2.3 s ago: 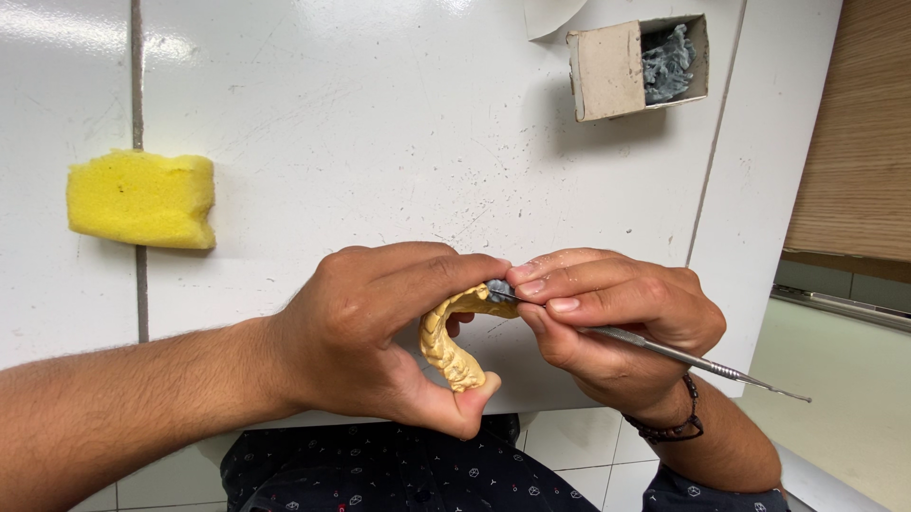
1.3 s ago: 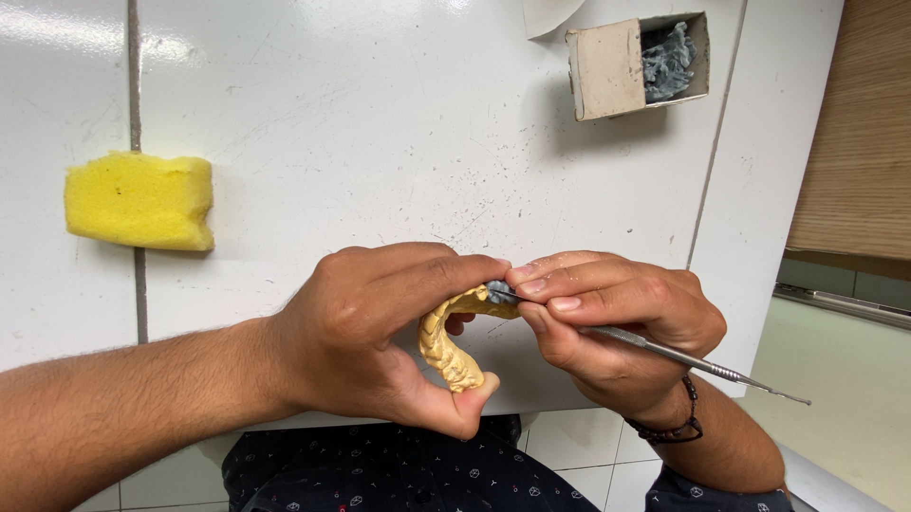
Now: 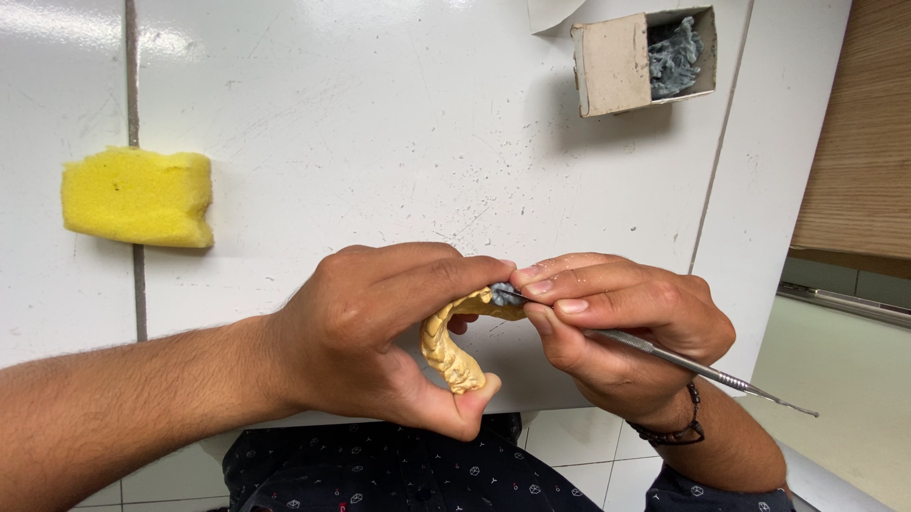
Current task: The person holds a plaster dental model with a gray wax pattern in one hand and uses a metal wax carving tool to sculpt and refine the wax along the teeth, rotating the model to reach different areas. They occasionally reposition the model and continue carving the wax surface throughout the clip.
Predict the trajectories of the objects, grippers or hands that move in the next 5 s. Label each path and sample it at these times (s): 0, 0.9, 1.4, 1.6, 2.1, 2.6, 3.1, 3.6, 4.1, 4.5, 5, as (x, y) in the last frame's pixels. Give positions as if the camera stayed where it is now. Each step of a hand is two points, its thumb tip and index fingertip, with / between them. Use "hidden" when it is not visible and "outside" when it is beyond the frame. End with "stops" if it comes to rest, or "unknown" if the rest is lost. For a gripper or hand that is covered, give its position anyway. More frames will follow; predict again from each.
yellow plaster dental model with gray wax: (446, 324) (446, 324) (451, 328) (449, 322) (449, 321) (466, 283) (477, 304) stops
metal wax carving tool: (658, 350) (665, 352) (720, 333) (680, 381) (744, 452) (667, 356) (660, 393) (641, 406) stops
left hand: (488, 381)/(506, 269) (484, 376)/(507, 270) (468, 379)/(525, 285) (470, 380)/(519, 283) (465, 381)/(524, 284) (486, 359)/(492, 292) (495, 368)/(499, 310) (504, 367)/(496, 313) (501, 368)/(494, 309) (509, 368)/(496, 308) (511, 370)/(496, 313)
right hand: (535, 305)/(568, 298) (539, 307)/(570, 303) (615, 292)/(652, 281) (577, 324)/(615, 313) (765, 444)/(607, 308) (559, 320)/(585, 303) (545, 346)/(578, 332) (535, 357)/(568, 342) (529, 357)/(566, 345) stops

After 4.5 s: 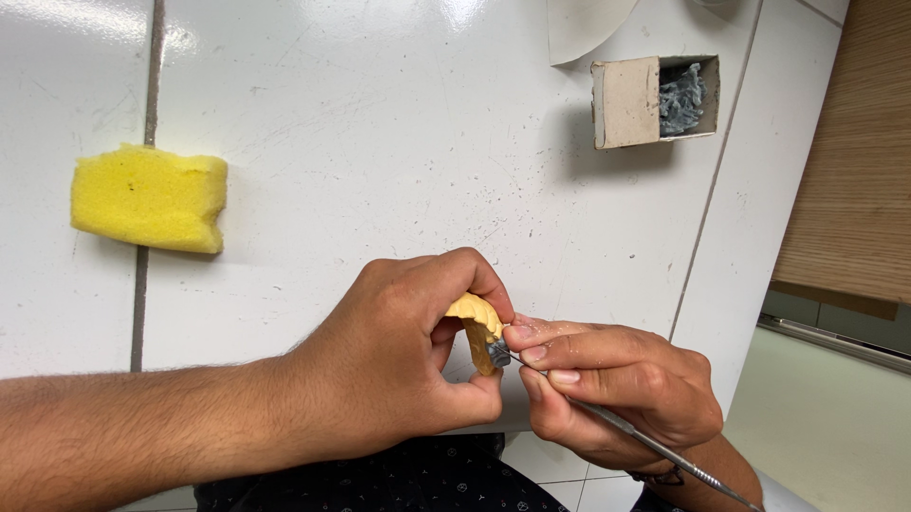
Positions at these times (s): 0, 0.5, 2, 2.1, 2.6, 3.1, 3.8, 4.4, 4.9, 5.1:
yellow plaster dental model with gray wax: (475, 321) (478, 322) (477, 323) (478, 322) (479, 332) (485, 347) (457, 261) (513, 324) (503, 316) (504, 307)
metal wax carving tool: (633, 430) (635, 431) (625, 435) (629, 435) (682, 379) (708, 396) (641, 327) (621, 322) (632, 343) (637, 352)
left hand: (505, 387)/(495, 327) (508, 390)/(496, 332) (516, 393)/(496, 333) (515, 393)/(497, 335) (495, 400)/(492, 338) (497, 414)/(502, 350) (503, 321)/(492, 257) (498, 351)/(536, 220) (471, 348)/(503, 291) (473, 343)/(506, 282)
right hand: (525, 377)/(561, 369) (526, 384)/(560, 371) (522, 389)/(556, 379) (527, 389)/(563, 373) (603, 318)/(623, 318) (746, 362)/(608, 338) (544, 299)/(560, 259) (554, 277)/(575, 258) (590, 502)/outside outside/(556, 506)

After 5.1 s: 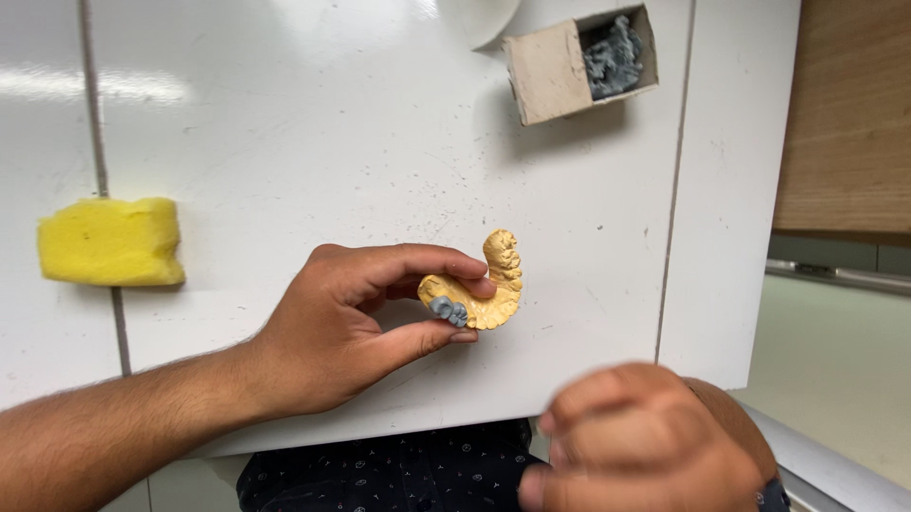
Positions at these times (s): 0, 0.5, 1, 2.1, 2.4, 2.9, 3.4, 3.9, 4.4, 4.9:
yellow plaster dental model with gray wax: (483, 299) (491, 295) (489, 278) (485, 287) stops
metal wax carving tool: (622, 326) (634, 352) (622, 403) (619, 411) stops
left hand: (455, 338)/(482, 273) (472, 331)/(493, 285) (472, 322)/(489, 273) (472, 338)/(482, 291) (474, 338)/(483, 294) stops
right hand: (564, 510)/(546, 492) (538, 310)/(544, 297) (507, 331)/(540, 326) (508, 346)/(538, 341) (509, 348)/(541, 340) (509, 349)/(541, 342) (513, 351)/(546, 344) stops

